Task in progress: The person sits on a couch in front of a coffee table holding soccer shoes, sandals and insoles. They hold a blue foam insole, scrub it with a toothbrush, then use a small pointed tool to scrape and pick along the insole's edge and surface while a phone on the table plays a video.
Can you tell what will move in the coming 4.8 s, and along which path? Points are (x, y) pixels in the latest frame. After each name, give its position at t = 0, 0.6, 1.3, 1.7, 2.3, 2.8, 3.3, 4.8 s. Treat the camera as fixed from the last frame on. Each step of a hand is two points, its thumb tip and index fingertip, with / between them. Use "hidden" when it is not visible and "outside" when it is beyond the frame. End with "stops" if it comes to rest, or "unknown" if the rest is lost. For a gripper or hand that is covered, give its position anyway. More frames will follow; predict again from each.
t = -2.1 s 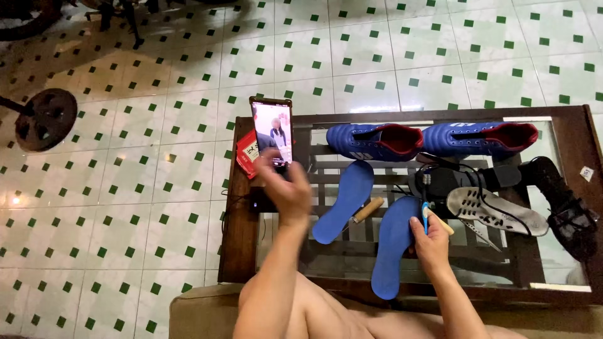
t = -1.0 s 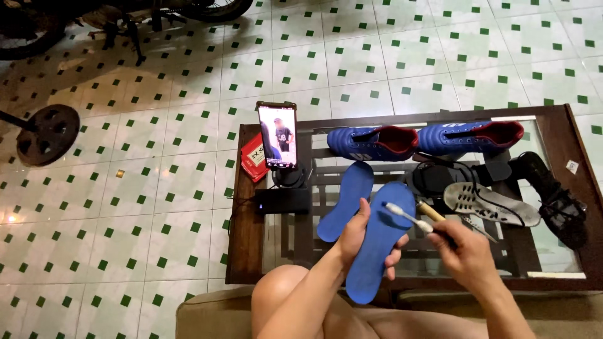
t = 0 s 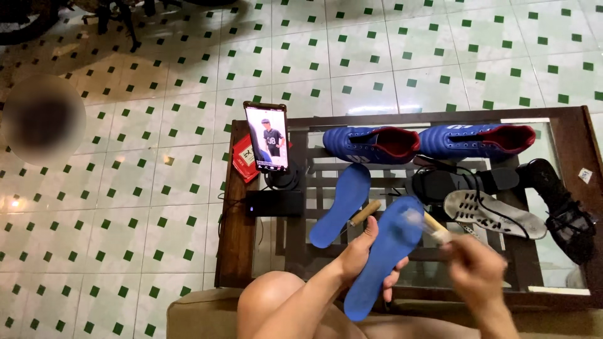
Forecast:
blue and white toothbrush: (439, 234) (443, 216) (442, 216) (444, 223) (444, 233) (468, 226) (421, 247) (437, 215)
left hand: (367, 212)/(411, 240) (366, 214)/(409, 244) (363, 213)/(407, 249) (359, 212)/(405, 246) (365, 213)/(410, 243) (367, 212)/(406, 254) (367, 208)/(410, 239) (369, 213)/(404, 245)
right hand: (453, 248)/(445, 241) (455, 232)/(452, 224) (459, 233)/(455, 219) (456, 237)/(456, 229) (461, 232)/(452, 228) (479, 226)/(474, 219) (442, 245)/(438, 236) (449, 228)/(446, 217)

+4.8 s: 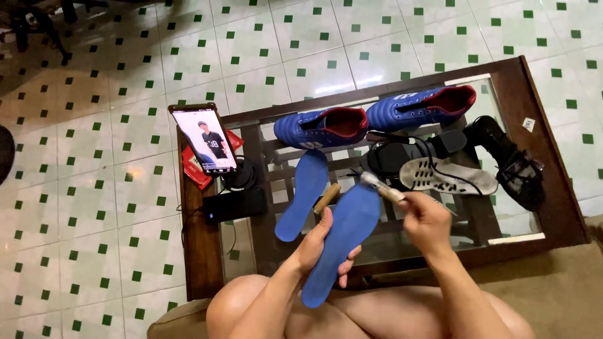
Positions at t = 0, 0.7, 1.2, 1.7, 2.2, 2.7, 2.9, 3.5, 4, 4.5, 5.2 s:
blue and white toothbrush: (395, 194) (401, 187) (378, 223) (403, 192) (374, 228) (418, 187) (396, 204) (399, 226) (413, 209) (379, 234) (382, 231)
right hand: (408, 205)/(403, 195) (412, 198)/(410, 190) (394, 229)/(385, 218) (413, 201)/(411, 193) (391, 233)/(381, 224) (427, 199)/(428, 192) (416, 216)/(407, 213) (413, 216)/(404, 216) (429, 210)/(420, 201) (395, 225)/(383, 222) (398, 228)/(386, 223)

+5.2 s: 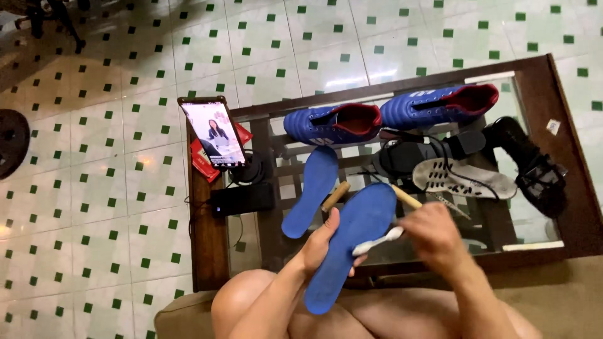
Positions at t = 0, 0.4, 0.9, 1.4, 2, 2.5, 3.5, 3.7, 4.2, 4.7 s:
blue foam insole: (350, 248) (353, 247) (346, 243) (314, 220) (322, 225) (326, 230) (361, 254) (370, 262) (377, 274) (377, 273)
blue and white toothbrush: (393, 234) (394, 232) (425, 186) (369, 201) stops
thin flat metal tool: (451, 206) (451, 206) (451, 206) (451, 206) (443, 197) (463, 228) (435, 228) (432, 215) (432, 241) (426, 241)
left hand: (332, 206)/(371, 226) (334, 198)/(366, 246) (328, 203)/(350, 187) (282, 184)/(326, 215) (289, 189)/(334, 209) (299, 193)/(343, 202) (339, 217)/(383, 244) (352, 234)/(391, 267) (357, 237)/(403, 269) (358, 241)/(396, 263)
right hand: (410, 231)/(397, 225) (413, 223)/(398, 222) (433, 194)/(433, 192) (380, 201)/(386, 198) (439, 205)/(451, 193) (483, 250)/(479, 241) (407, 229)/(414, 220) (417, 221)/(416, 216) (406, 243)/(414, 233) (400, 245)/(406, 234)

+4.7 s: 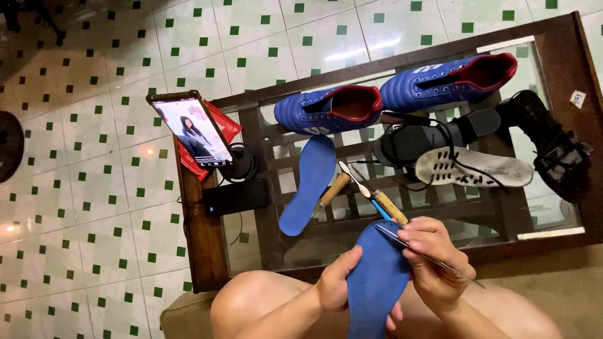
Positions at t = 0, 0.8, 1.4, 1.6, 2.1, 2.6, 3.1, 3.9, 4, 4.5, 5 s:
blue foam insole: (378, 281) (378, 285) (378, 283) (378, 282) (378, 281) (371, 278) (367, 272) (362, 273) (359, 270) (359, 269) (354, 249)
blue and white toothbrush: (367, 193) (367, 193) (367, 193) (367, 193) (367, 193) (367, 193) (367, 193) (412, 177) (417, 195) (389, 218) (394, 188)
thin flat metal tool: (430, 256) (438, 247) (439, 252) (440, 249) (438, 250) (445, 202) (393, 181) (392, 193) stops
left hand: (357, 246)/(399, 269) (362, 250)/(398, 285) (360, 248)/(397, 279) (357, 245)/(398, 281) (358, 245)/(399, 277) (353, 237)/(398, 272) (349, 226)/(393, 262) (335, 224)/(389, 261) (328, 221)/(385, 248) (330, 217)/(384, 251) (338, 207)/(367, 221)
right hand: (402, 255)/(408, 245) (414, 252)/(416, 247) (407, 251)/(412, 248) (409, 248)/(413, 243) (409, 246)/(412, 243) (446, 202)/(441, 193) (390, 189)/(398, 193) (419, 199)/(420, 194) (428, 218)/(427, 206) (413, 229)/(410, 223) (411, 210)/(411, 199)

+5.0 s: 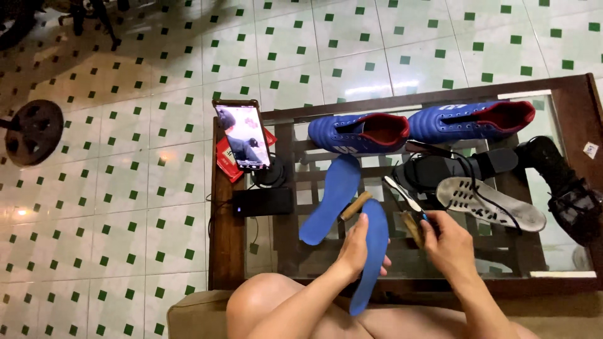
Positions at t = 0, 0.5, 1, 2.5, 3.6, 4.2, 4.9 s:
blue foam insole: (371, 256) (366, 248) (366, 248) (384, 271) (380, 257) (378, 259) (382, 281)
blue and white toothbrush: (413, 204) (397, 206) stops
pointed tool with pale wooden handle: (411, 225) (411, 225) (411, 225) (411, 225) (400, 220) (429, 229) (447, 244)
left hand: (361, 214)/(384, 232) (362, 209)/(364, 210) (366, 210)/(368, 211) (388, 240)/(396, 250) (377, 230)/(386, 243) (361, 217)/(397, 239) (351, 229)/(410, 273)
right hand: (426, 226)/(427, 216) (424, 214)/(423, 212) (419, 209)/(426, 212) (434, 216)/(434, 212) (401, 225)/(412, 223) (433, 233)/(421, 231) (446, 252)/(444, 230)

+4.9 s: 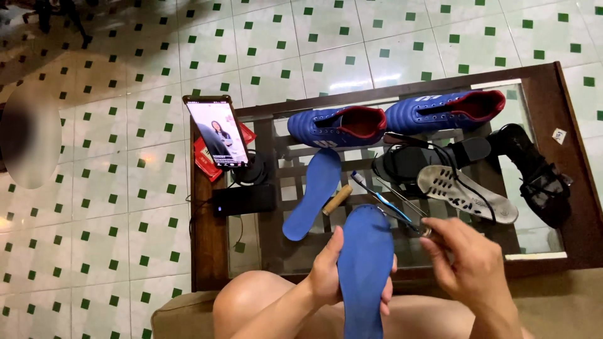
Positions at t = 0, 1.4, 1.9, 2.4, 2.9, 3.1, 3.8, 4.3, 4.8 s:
blue foam insole: (365, 272) (370, 276) (372, 277) (375, 275) (375, 273) (374, 276) stops
pointed tool with pale wooden handle: (427, 234) (401, 243) (401, 243) (398, 242) (396, 242) (397, 243) (398, 242) (402, 247) (411, 251)
left hand: (333, 223)/(392, 263) (356, 251)/(388, 227) (359, 249)/(387, 228) (355, 245)/(386, 223) (356, 246)/(388, 225) (356, 246)/(390, 227) (359, 245)/(391, 226) (360, 243)/(394, 231) (366, 244)/(403, 237)
right hand: (427, 241)/(424, 219) (404, 253)/(395, 233) (405, 249)/(396, 230) (404, 255)/(397, 231) (400, 264)/(394, 229) (410, 261)/(395, 232) (410, 259)/(396, 229) (422, 269)/(398, 240) (433, 266)/(404, 246)

